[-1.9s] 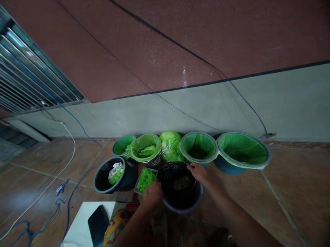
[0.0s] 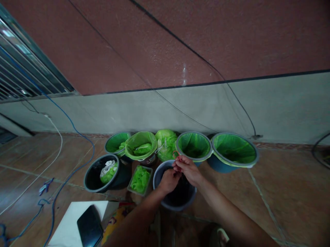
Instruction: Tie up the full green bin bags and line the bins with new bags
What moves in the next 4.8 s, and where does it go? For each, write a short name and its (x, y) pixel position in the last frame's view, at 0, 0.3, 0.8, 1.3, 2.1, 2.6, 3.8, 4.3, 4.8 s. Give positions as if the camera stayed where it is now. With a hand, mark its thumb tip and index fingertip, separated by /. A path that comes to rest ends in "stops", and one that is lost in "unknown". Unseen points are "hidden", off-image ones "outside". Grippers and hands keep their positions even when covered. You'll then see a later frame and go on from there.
left hand: (179, 174)/(182, 178) (178, 172)/(180, 178) (178, 171)/(181, 176) (184, 177)/(187, 183) (176, 175)/(178, 175) (177, 177)/(182, 176) (179, 175)/(179, 177) (177, 171)/(175, 178) (178, 165)/(178, 172)
right hand: (175, 160)/(177, 162) (181, 157)/(182, 158) (174, 170)/(172, 171) unknown

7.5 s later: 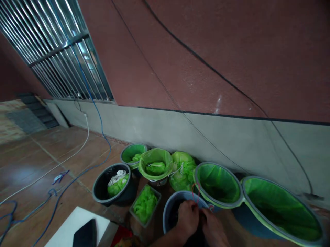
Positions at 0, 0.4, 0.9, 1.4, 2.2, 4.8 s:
black bin bag with red drawstring: (190, 229) (193, 236) (195, 237) (194, 238) (194, 236) (192, 239)
left hand: (194, 208)/(200, 212) (194, 215)/(195, 201) (191, 211)/(193, 203) (193, 212)/(198, 217) (190, 213)/(191, 218) (198, 213)/(200, 215)

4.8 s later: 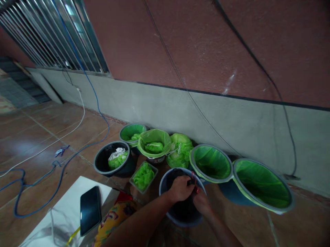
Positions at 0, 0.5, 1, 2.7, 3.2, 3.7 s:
black bin bag with red drawstring: (184, 204) (190, 181) (182, 140) (172, 157) (171, 165) (170, 163)
left hand: (192, 186)/(193, 187) (188, 164)/(185, 155) (177, 154)/(174, 145) (161, 169)/(164, 163) unknown

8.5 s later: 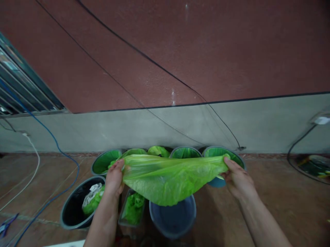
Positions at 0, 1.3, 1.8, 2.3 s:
empty green bin bag: hidden (190, 183) (196, 178) (198, 179)

